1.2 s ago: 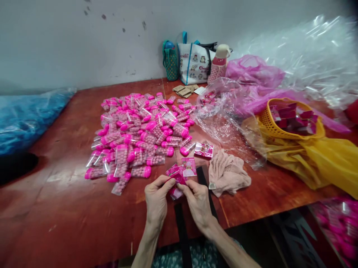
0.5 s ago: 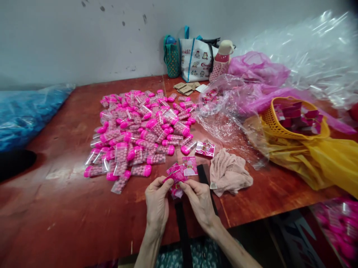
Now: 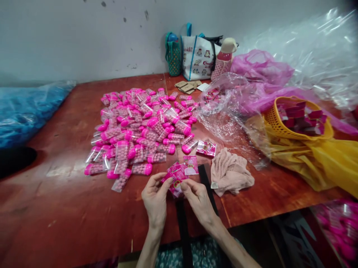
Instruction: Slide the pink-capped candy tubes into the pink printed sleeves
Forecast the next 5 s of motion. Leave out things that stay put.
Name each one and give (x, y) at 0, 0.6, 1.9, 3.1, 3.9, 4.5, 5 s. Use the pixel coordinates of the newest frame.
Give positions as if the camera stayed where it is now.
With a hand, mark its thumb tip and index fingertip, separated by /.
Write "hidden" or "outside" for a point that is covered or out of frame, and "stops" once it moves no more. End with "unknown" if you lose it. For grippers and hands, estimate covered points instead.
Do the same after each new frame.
pink printed sleeve: (175, 179) (173, 186) (149, 171) (154, 169) (155, 169) (158, 168) (158, 169)
pink-capped candy tube: (190, 146) (190, 146) (182, 147) (172, 177) (171, 176) (175, 175) (176, 178)
left hand: (171, 179)/(166, 174) (162, 177)/(157, 181) (139, 167)/(136, 171) (145, 164)/(145, 168) (147, 162)/(152, 163) (151, 161)/(157, 160) (161, 163)/(164, 161)
right hand: (180, 185)/(181, 195) (188, 175)/(187, 187) (182, 155)/(183, 139) (168, 178)/(167, 168) (168, 176)/(167, 169) (171, 174)/(171, 167) (174, 177)/(171, 175)

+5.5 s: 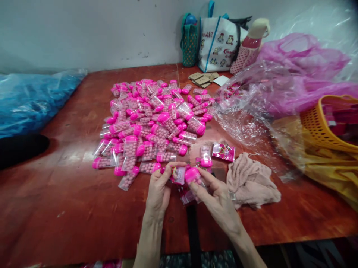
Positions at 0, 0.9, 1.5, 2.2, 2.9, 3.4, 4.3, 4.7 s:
pink printed sleeve: (174, 174) (178, 170) (182, 165) (186, 169) (189, 169) (188, 165) (206, 164) (219, 170)
pink-capped candy tube: (195, 182) (193, 192) (195, 185) (197, 189) (198, 186) (195, 183) (200, 182) (203, 186)
left hand: (172, 165)/(180, 163) (180, 172)/(183, 164) (188, 171)/(189, 172) (191, 176)/(197, 174) (197, 178)/(205, 175) (194, 174)/(202, 171) (203, 184)/(205, 185) (207, 188)/(209, 193)
right hand: (193, 183)/(191, 170) (188, 194)/(185, 178) (190, 188)/(192, 173) (194, 195)/(194, 199) (195, 193)/(193, 201) (196, 195)/(192, 189) (203, 175)/(200, 183) (207, 177)/(204, 178)

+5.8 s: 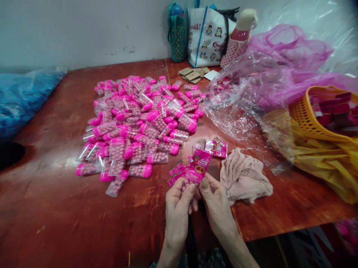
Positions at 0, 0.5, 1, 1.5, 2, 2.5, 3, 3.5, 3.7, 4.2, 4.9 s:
pink printed sleeve: (199, 165) (205, 172) (194, 165) (201, 172) (176, 160) (169, 168) (166, 172) (167, 171) (167, 174) (161, 172) (177, 171)
pink-capped candy tube: (191, 184) (194, 186) (188, 183) (192, 185) (179, 180) (182, 189) (179, 195) (179, 191) (178, 194) (171, 192) (180, 193)
left hand: (195, 185)/(196, 191) (197, 189)/(200, 192) (191, 182)/(192, 187) (198, 186)/(200, 184) (179, 179)/(178, 178) (180, 178)/(184, 183) (176, 184)/(184, 186) (174, 183)/(183, 180) (172, 184)/(182, 185) (169, 187)/(175, 187) (179, 187)/(184, 196)
right hand: (196, 180)/(192, 184) (190, 180)/(193, 190) (195, 180)/(190, 191) (189, 179)/(190, 185) (178, 192)/(178, 179) (185, 205)/(185, 186) (184, 207)/(182, 190) (184, 203)/(179, 193) (181, 202)/(176, 197) (185, 197)/(179, 196) (192, 191)/(184, 194)

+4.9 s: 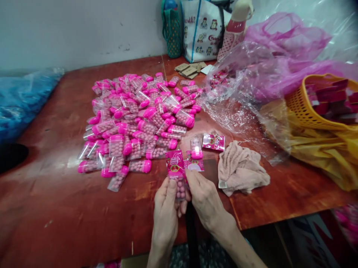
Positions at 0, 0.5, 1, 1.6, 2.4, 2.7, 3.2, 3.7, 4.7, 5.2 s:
pink printed sleeve: (175, 165) (176, 164) (175, 162) (176, 163) (191, 166) (193, 168) (193, 163) (193, 166) (189, 188) hidden
pink-capped candy tube: (178, 185) (179, 184) (179, 179) (178, 179) (185, 178) (185, 181) (187, 176) (187, 177) (186, 199) hidden
left hand: (177, 179)/(181, 188) (177, 177)/(181, 186) (180, 180)/(184, 184) (183, 181)/(182, 183) (188, 182)/(187, 179) (183, 182)/(181, 173) (184, 182)/(183, 177) (189, 182)/(186, 177) (185, 202)/(181, 199) unknown
right hand: (190, 183)/(182, 186) (191, 182)/(183, 187) (191, 180)/(185, 187) (187, 182)/(183, 186) (185, 173)/(184, 180) (185, 174)/(184, 184) (189, 173)/(185, 184) (188, 176)/(187, 185) (210, 190)/(210, 171) (225, 192)/(227, 171)

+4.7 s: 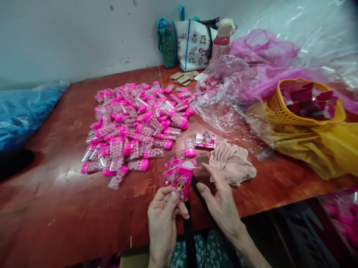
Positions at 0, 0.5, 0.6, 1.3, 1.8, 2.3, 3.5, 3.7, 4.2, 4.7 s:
right hand: (200, 181)/(201, 166) (213, 183)/(216, 164) (221, 176)/(222, 165) (238, 172)/(229, 171) (229, 169)/(226, 167) (182, 181)/(182, 173) (174, 179)/(173, 178) (176, 180)/(173, 185) (182, 178)/(180, 178) (184, 175)/(182, 181)

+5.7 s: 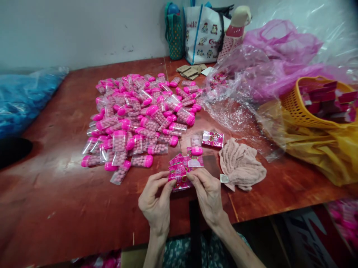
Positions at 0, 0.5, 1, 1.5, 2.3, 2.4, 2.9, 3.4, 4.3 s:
pink printed sleeve: (179, 176) (161, 178) (154, 178) (150, 178) (159, 175) (159, 174) (157, 173) (153, 167) (156, 166)
pink-capped candy tube: (196, 145) (196, 145) (188, 151) (184, 162) (184, 178) (183, 177) (178, 181) (176, 181) (175, 182)
left hand: (172, 181)/(173, 181) (154, 177)/(155, 176) (141, 176)/(142, 173) (137, 177)/(138, 175) (152, 174)/(151, 171) (156, 173)/(153, 169) (158, 170)/(157, 165) (161, 170)/(169, 170) (168, 173)/(170, 169)
right hand: (190, 174)/(186, 181) (205, 157)/(196, 151) (198, 156)/(185, 148) (188, 172)/(183, 158) (185, 186)/(179, 172) (184, 185)/(179, 171) (180, 189)/(177, 173) (175, 189)/(175, 173) (169, 190)/(174, 173)

